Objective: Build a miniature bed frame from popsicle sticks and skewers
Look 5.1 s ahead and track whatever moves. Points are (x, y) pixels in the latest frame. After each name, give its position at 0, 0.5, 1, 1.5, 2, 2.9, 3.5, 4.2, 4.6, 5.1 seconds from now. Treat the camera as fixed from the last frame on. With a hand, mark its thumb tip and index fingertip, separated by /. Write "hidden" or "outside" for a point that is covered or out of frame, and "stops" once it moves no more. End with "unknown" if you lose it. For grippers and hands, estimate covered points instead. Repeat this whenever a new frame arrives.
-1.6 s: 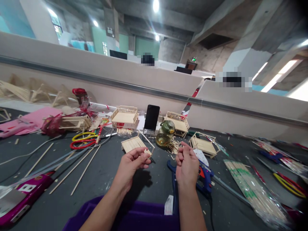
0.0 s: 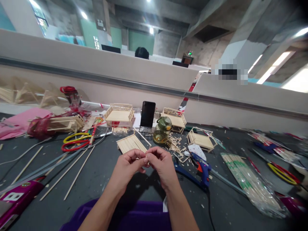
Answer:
bunch of short wooden sticks: (146, 158) (150, 155) (147, 151) (145, 150) (144, 150) (146, 154) (147, 154) (146, 151) (145, 151) (146, 156)
left hand: (149, 159)/(146, 158) (151, 160)/(150, 154) (148, 155)/(147, 153) (145, 154)/(143, 152) (144, 154)/(142, 152) (148, 156)/(146, 156) (148, 157)/(148, 156) (144, 153)/(145, 154) (146, 154)/(146, 155) (147, 157)/(149, 159)
right hand: (146, 154)/(147, 155) (151, 149)/(152, 151) (149, 149)/(150, 147) (146, 152)/(147, 151) (154, 148)/(152, 148) (147, 153)/(147, 152) (150, 150)/(150, 151) (146, 151)/(147, 151) (146, 152)/(146, 149) (148, 152)/(147, 154)

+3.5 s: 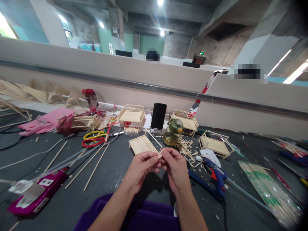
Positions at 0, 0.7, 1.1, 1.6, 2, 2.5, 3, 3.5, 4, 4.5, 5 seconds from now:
bunch of short wooden sticks: (160, 155) (159, 152) (158, 152) (159, 157) (159, 155) (159, 151) (159, 155) (161, 156) (173, 152) (166, 155) (160, 153)
left hand: (160, 158)/(161, 157) (157, 154)/(157, 154) (158, 155)/(158, 155) (159, 157)/(161, 160) (160, 155)/(161, 160) (158, 155)/(158, 157) (153, 163)/(160, 157) (159, 160)/(161, 158) (157, 165)/(160, 169) (162, 164)/(162, 162) (159, 156)/(158, 161)
right hand: (163, 151)/(162, 152) (159, 152)/(159, 151) (159, 152)/(158, 150) (161, 153)/(159, 155) (161, 151)/(160, 153) (160, 152)/(159, 151) (162, 151)/(162, 159) (164, 152)/(163, 158) (174, 149)/(174, 155) (168, 152)/(168, 158) (162, 155)/(161, 157)

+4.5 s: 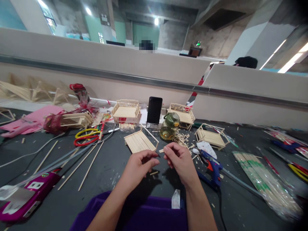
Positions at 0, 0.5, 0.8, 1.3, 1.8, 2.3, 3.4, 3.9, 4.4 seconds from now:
bunch of short wooden sticks: (162, 151) (156, 149) (156, 149) (156, 153) (155, 153) (155, 151) (156, 148) stops
blue-handled ratchet cutter: (200, 176) (200, 176) (200, 176) (200, 176) (200, 176) (200, 176) (200, 176) (200, 176) (214, 186)
left hand: (159, 160)/(159, 157) (155, 152)/(155, 156) (155, 153)/(156, 157) (157, 155)/(158, 160) (157, 155)/(158, 159) (156, 152)/(156, 158) (156, 151)/(155, 153) (158, 153)/(157, 155) (155, 151)/(155, 155)
right hand: (164, 147)/(164, 153) (158, 151)/(157, 153) (158, 150)/(156, 150) (158, 148)/(158, 153) (157, 148)/(157, 153) (156, 147)/(155, 152) (177, 172)/(183, 156) (182, 182)/(193, 165) (197, 173)/(190, 163)

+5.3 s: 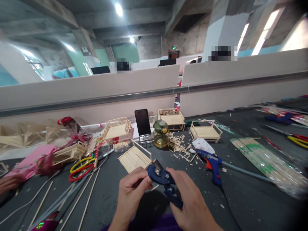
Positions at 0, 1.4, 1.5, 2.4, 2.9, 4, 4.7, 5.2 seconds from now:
bunch of short wooden sticks: (149, 177) (153, 177) (155, 178) (156, 175) (143, 165) (150, 170) (154, 165) (157, 162)
blue-handled ratchet cutter: (168, 186) (170, 188) (171, 188) (170, 183) (197, 173) hidden (190, 183) (190, 183)
left hand: (151, 177)/(154, 184) (151, 182)/(157, 178) (153, 182)/(158, 179) (155, 176)/(160, 182) (141, 166)/(144, 171) (148, 171)/(151, 177) (141, 166)/(148, 167) (151, 184)/(155, 187)
right hand: (178, 201)/(167, 171) (178, 207)/(166, 173) (177, 206)/(166, 175) (168, 192)/(168, 192) (185, 181)/(188, 167) (150, 170)/(151, 166) (154, 163)/(158, 169) (160, 159)/(161, 161)

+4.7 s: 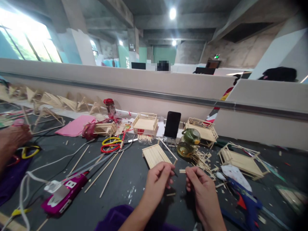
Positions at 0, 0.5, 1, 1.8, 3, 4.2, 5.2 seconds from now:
bunch of short wooden sticks: (183, 171) (187, 169) (176, 179) (174, 180) (176, 175) (178, 172) (181, 173)
left hand: (172, 166)/(176, 170) (172, 188)/(175, 193) (172, 193)/(174, 192) (170, 173)/(172, 178) (180, 179)/(178, 172) (180, 178)/(179, 174) (181, 180)/(181, 174)
right hand: (186, 169)/(186, 177) (193, 168)/(190, 171) (180, 175)/(178, 180) (176, 177)/(176, 183) (177, 174)/(177, 179) (179, 172)/(177, 174) (182, 173)/(181, 174)

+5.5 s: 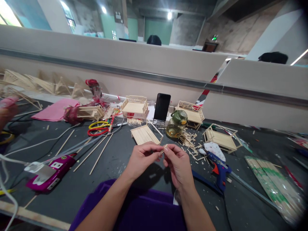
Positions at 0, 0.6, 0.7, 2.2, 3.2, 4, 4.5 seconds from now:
bunch of short wooden sticks: (164, 149) (164, 149) (164, 149) (159, 141) (164, 151) (161, 150) (160, 150)
blue-handled ratchet cutter: (198, 176) (198, 176) (198, 176) (185, 174) (172, 162) (176, 166) (173, 164)
left hand: (163, 154)/(165, 150) (164, 154)/(163, 149) (165, 153)/(163, 149) (159, 147)/(159, 149) (166, 158)/(167, 160) (164, 152)/(166, 150) (161, 152)/(166, 148)
right hand: (165, 148)/(164, 149) (165, 148)/(165, 151) (165, 147)/(165, 151) (198, 172)/(192, 166) (163, 170)/(178, 147) (178, 176)/(178, 152) (176, 175)/(177, 151)

